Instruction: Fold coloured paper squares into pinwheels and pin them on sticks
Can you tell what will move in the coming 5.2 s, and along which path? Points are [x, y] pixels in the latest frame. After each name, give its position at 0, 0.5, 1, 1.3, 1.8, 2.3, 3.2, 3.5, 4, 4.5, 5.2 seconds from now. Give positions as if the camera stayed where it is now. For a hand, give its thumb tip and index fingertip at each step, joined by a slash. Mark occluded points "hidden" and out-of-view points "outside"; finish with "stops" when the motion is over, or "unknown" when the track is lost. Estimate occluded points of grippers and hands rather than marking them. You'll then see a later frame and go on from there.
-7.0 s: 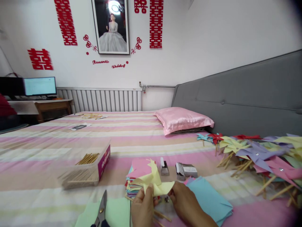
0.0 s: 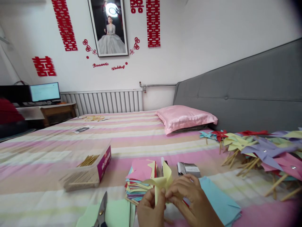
yellow paper pinwheel: [162, 183] [163, 184] [164, 185] [166, 186] [168, 186] [170, 187] [173, 188] [174, 188] [172, 190] [176, 189] [178, 189]
wooden stick: [168, 221] [168, 221] [168, 221] [168, 221] [168, 221] [168, 221] [168, 221] [168, 221] [168, 221] [168, 221] outside
left hand: [165, 188]/[166, 192] [167, 188]/[168, 190] [167, 189]/[168, 192] [169, 190]/[168, 194] [168, 189]/[168, 193] [170, 189]/[169, 197] [171, 192]/[173, 197] [175, 193]/[175, 194] [171, 192]/[172, 194] [169, 199]/[168, 198] outside
right hand: [168, 197]/[168, 202] [168, 191]/[169, 194] [170, 191]/[172, 197] [172, 190]/[174, 196] [169, 190]/[166, 181] [170, 190]/[163, 186] [172, 189]/[166, 187] [172, 188]/[168, 188] [171, 190]/[167, 188] [175, 189]/[170, 185] [181, 185]/[173, 179]

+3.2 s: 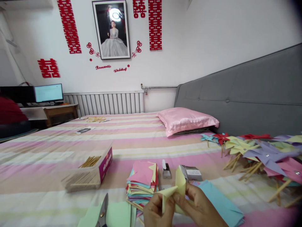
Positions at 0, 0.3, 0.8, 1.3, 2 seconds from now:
wooden stick: [170, 225] [170, 225] [170, 225] [170, 225] outside
left hand: [173, 194]/[174, 200] [177, 195]/[176, 197] [173, 195]/[173, 196] [171, 202]/[170, 201] outside
right hand: [174, 191]/[168, 190] [174, 190]/[170, 191] [173, 192]/[169, 190] [177, 191]/[172, 187] [183, 187]/[175, 182]

